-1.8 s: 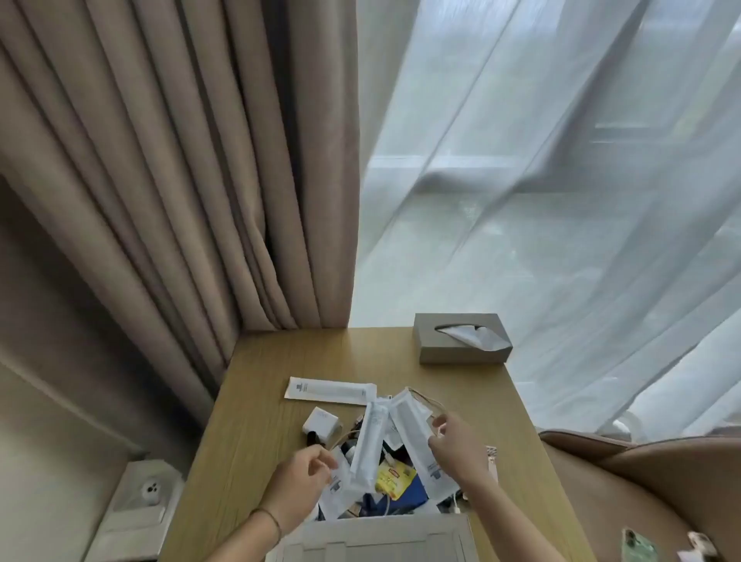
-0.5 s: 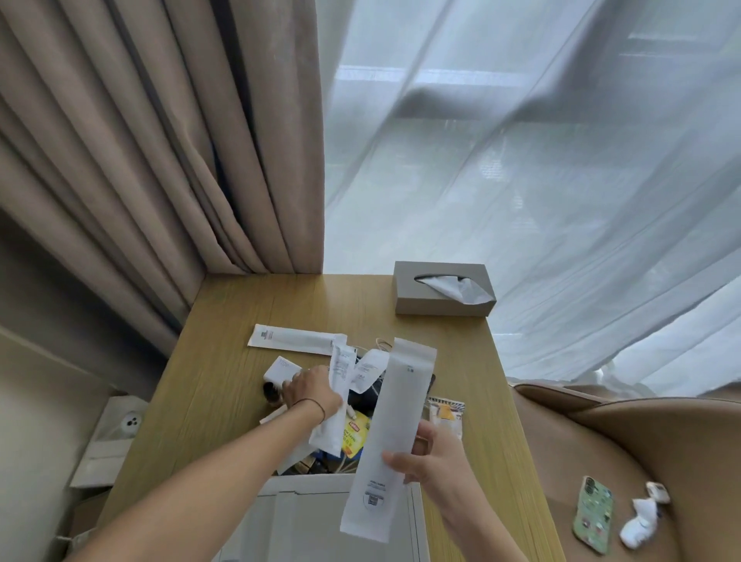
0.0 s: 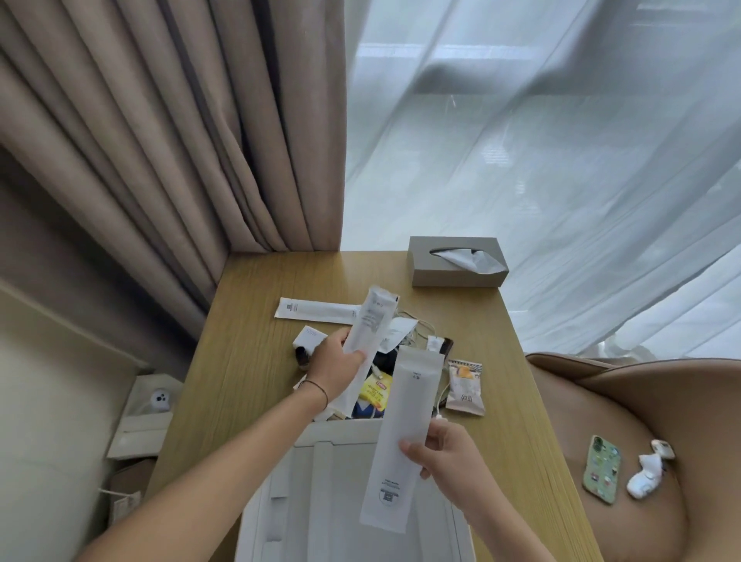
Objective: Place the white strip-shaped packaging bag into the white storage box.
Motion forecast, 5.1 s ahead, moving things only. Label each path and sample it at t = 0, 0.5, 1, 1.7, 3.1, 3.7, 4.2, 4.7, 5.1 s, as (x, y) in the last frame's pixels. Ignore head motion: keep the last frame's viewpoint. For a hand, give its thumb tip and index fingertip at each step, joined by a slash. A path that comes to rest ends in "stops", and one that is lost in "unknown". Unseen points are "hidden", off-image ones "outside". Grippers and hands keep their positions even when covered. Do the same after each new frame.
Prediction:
long flat white packet: (402, 439) (370, 499) (364, 509) hidden (357, 533) stops
long puffy white packet: (362, 350) (303, 377) (295, 432) (352, 517) (384, 523) stops
small white sachet: (324, 396) (324, 396) (324, 396) (324, 396) (324, 396) (324, 396) (318, 396) (355, 332) (377, 332)
left hand: (362, 351)/(365, 344) (286, 375)/(293, 384) (270, 434)/(275, 441) (342, 509)/(343, 515) (365, 470)/(364, 473) (296, 394)/(304, 398) (284, 374)/(291, 379) (302, 318)/(310, 320) (319, 314)/(330, 296)
right hand: (403, 444)/(394, 437) (364, 512)/(358, 505) (354, 522)/(363, 524) (398, 477)/(388, 492) (393, 402)/(386, 412) (326, 372)/(322, 357) (320, 397)/(322, 360) (354, 338)/(354, 329) (377, 334)/(376, 326)

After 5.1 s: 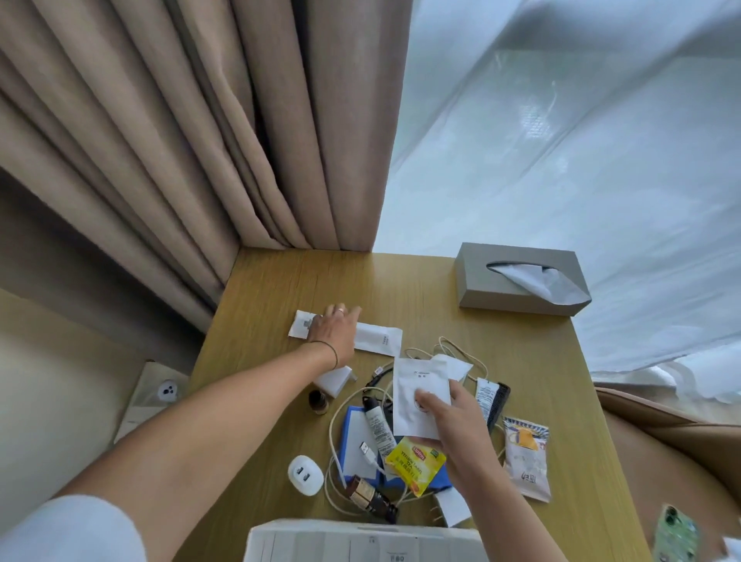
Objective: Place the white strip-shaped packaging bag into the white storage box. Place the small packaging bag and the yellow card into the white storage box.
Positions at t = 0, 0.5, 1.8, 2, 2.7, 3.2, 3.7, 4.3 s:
long slim white packet: (350, 334) (370, 317) outside outside outside stops
small white sachet: (420, 397) (447, 407) outside outside outside outside outside outside
left hand: (341, 339)/(356, 315) (364, 321)/(363, 318) outside outside outside outside outside (377, 502)/(393, 515)
right hand: (417, 391)/(417, 379) (441, 407)/(445, 382) outside/(474, 546) outside/(491, 557) outside outside outside (433, 551)/outside

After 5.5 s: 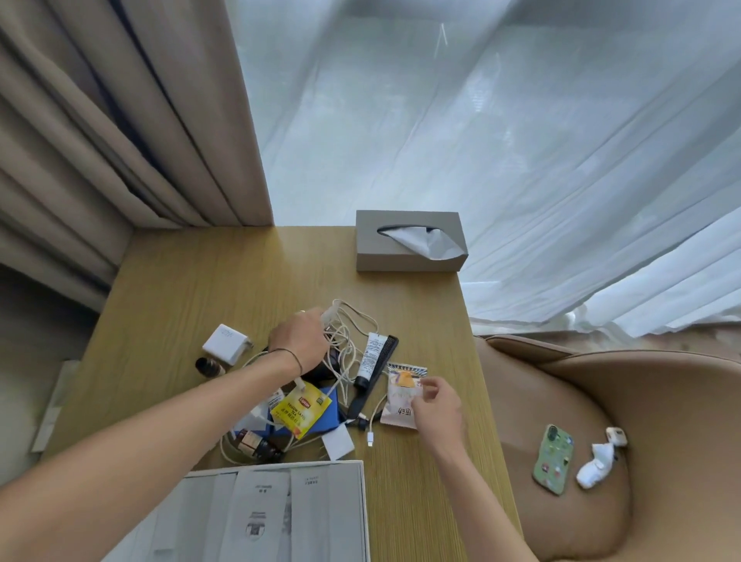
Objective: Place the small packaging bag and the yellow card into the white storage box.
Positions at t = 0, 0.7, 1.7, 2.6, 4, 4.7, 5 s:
small narrow white sachet: (329, 316) (291, 375) outside outside outside stops
white and orange snack packet: (403, 396) (398, 395) (293, 540) (258, 561) outside stops
yellow tea bag packet: (301, 409) (301, 409) (301, 409) (301, 409) (279, 410) (304, 403) (314, 421)
white tube with black cap: (266, 387) (266, 387) (266, 387) (266, 387) (266, 387) (273, 403) (281, 405)
left hand: (315, 329)/(323, 320) (281, 369)/(292, 369) outside/(243, 537) outside (202, 453)/(226, 436) (244, 397)/(258, 391) (256, 409)/(270, 387)
right hand: (419, 399)/(421, 380) (385, 395)/(408, 384) (320, 472)/(321, 488) (286, 525)/(302, 507) (281, 419)/(290, 415) (307, 403)/(308, 407) (307, 424)/(317, 426)

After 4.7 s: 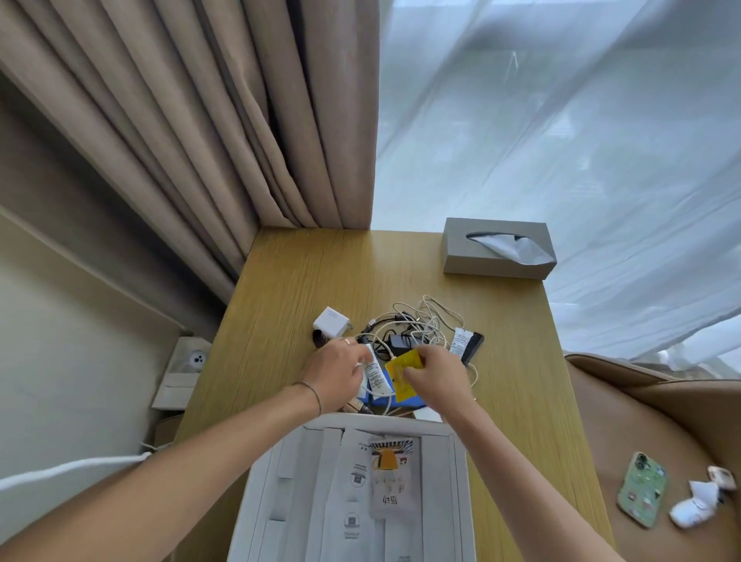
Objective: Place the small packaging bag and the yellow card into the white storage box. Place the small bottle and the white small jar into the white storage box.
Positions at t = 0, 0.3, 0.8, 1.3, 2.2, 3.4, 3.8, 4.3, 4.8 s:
white and orange snack packet: (393, 477) (393, 477) (393, 477) (393, 477) (376, 475) (379, 461) (386, 475) stops
yellow tea bag packet: (405, 374) (418, 386) (408, 411) (372, 495) (394, 560) stops
white tube with black cap: (375, 373) (378, 379) (379, 379) (378, 350) (320, 437) (292, 546) (292, 538) stops
left hand: (359, 360)/(368, 358) (361, 376)/(373, 359) (357, 374)/(373, 357) (369, 364)/(362, 352) (329, 440)/(327, 402) (286, 488)/(299, 490) (296, 454)/(308, 449) (260, 420)/(271, 399) (277, 380)/(286, 374)
right hand: (410, 373)/(411, 376) (414, 387)/(424, 388) (411, 412)/(414, 414) (381, 488)/(387, 485) (389, 517)/(394, 512) (374, 480)/(364, 487) (332, 357)/(323, 363) (324, 340)/(320, 328) (321, 333)/(329, 329)

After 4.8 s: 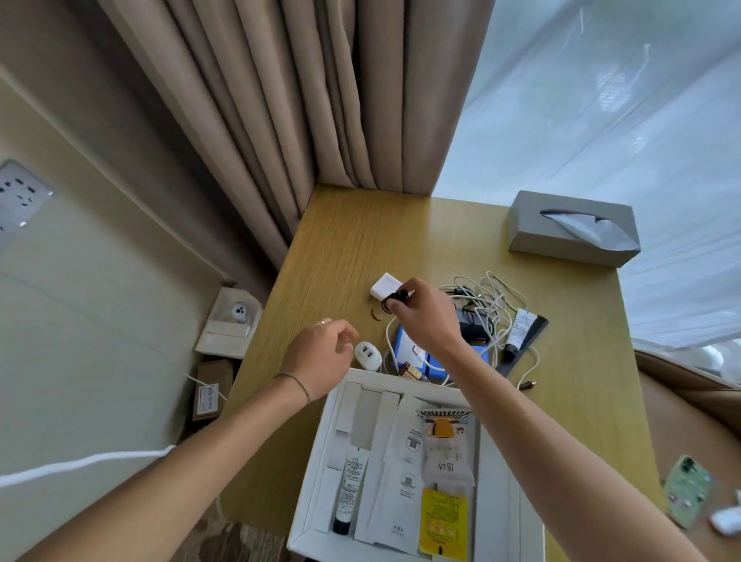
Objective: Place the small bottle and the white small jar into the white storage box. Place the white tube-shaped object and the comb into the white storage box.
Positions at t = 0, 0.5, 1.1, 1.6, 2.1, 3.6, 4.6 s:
small brown bottle: (389, 305) (420, 374) (398, 418) (364, 423) (363, 408) (369, 415) (369, 415)
rounded white charger with blue print: (368, 356) (370, 357) (364, 349) (314, 360) (315, 391) (412, 412) (413, 416)
left hand: (347, 341)/(355, 336) (386, 341)/(369, 341) (364, 341)/(363, 345) (316, 361)/(316, 353) (315, 386)/(313, 369) (332, 398)/(338, 374) (470, 357)/(483, 345)
right hand: (391, 298)/(398, 295) (430, 359)/(425, 362) (393, 428)/(382, 416) (363, 430)/(357, 422) (349, 419)/(365, 405) (404, 410)/(422, 428) (536, 348)/(530, 335)

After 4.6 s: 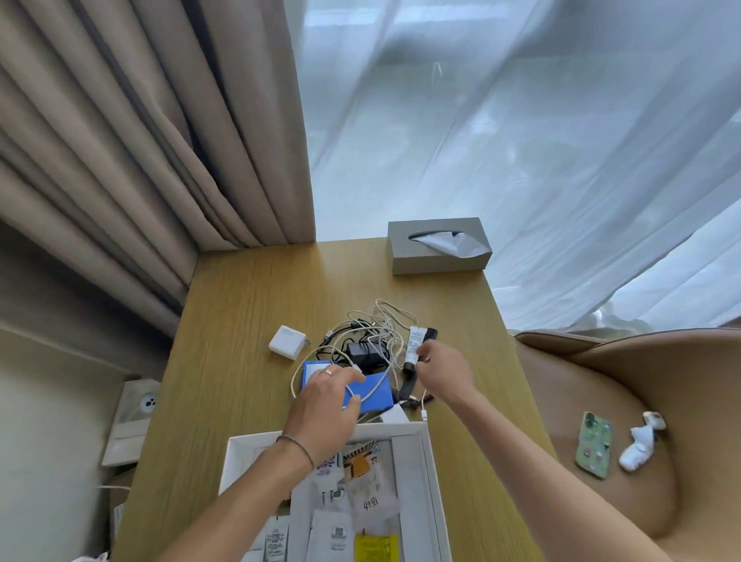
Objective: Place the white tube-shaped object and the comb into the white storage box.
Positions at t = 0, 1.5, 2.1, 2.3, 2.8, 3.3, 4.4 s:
white tube with black cap: (415, 348) (438, 387) (397, 396) (358, 434) (289, 519) outside hidden
square white plug adapter: (395, 415) hidden (347, 365) (294, 379) (214, 442) (187, 461) (316, 561)
left hand: (355, 391)/(366, 375) (408, 409)/(425, 401) (353, 381)/(359, 350) (310, 389)/(303, 367) (252, 444)/(232, 427) (231, 458)/(211, 441) (322, 556)/(326, 539)
right hand: (422, 361)/(417, 350) (436, 398)/(445, 361) (401, 406)/(382, 398) (367, 433)/(341, 437) (285, 500)/(280, 518) outside (365, 498)/(337, 500)

